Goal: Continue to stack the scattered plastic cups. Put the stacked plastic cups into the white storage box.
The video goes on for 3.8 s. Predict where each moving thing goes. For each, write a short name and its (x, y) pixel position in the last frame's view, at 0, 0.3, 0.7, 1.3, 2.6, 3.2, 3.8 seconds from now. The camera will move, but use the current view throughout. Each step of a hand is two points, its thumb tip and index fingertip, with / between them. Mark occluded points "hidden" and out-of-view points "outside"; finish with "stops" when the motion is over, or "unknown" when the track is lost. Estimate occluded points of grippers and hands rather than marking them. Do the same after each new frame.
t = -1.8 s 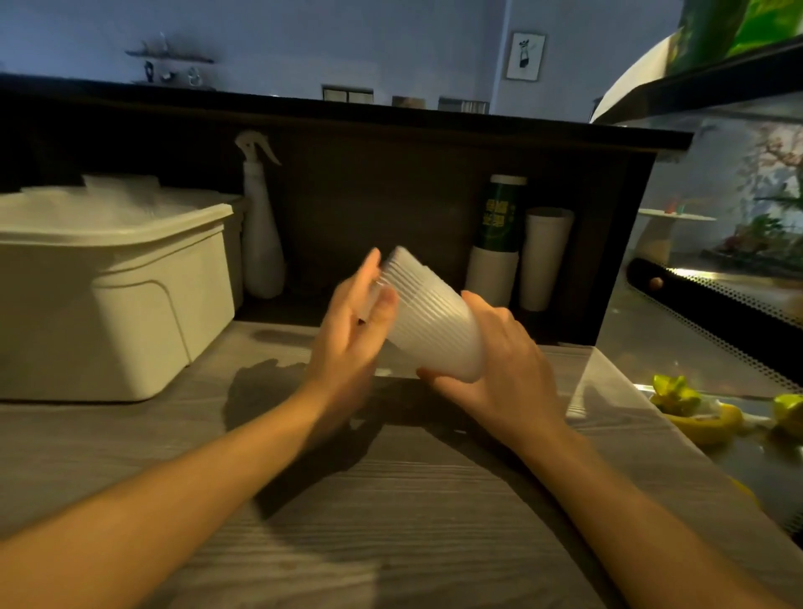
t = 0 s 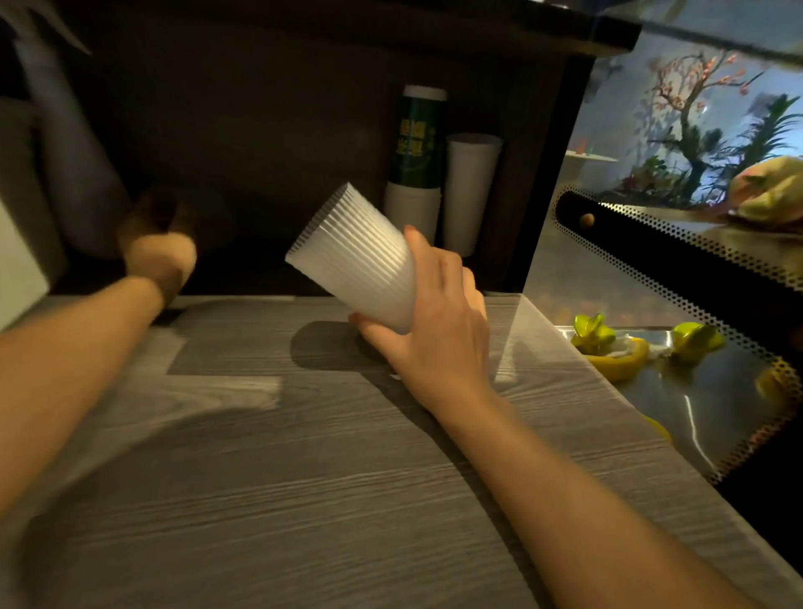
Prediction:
stack of ribbed translucent plastic cups: (361, 261) (325, 315) (321, 329) (298, 321) outside hidden outside
single ribbed clear plastic cup: (194, 220) (208, 243) (221, 321) hidden hidden hidden hidden
left hand: (187, 208)/(170, 201) (168, 186)/(197, 198) (187, 266)/(222, 273) (209, 291)/(224, 282) unknown
right hand: (355, 317)/(409, 232) (339, 364)/(358, 259) (339, 381)/(352, 272) (314, 385)/(332, 269) outside unknown

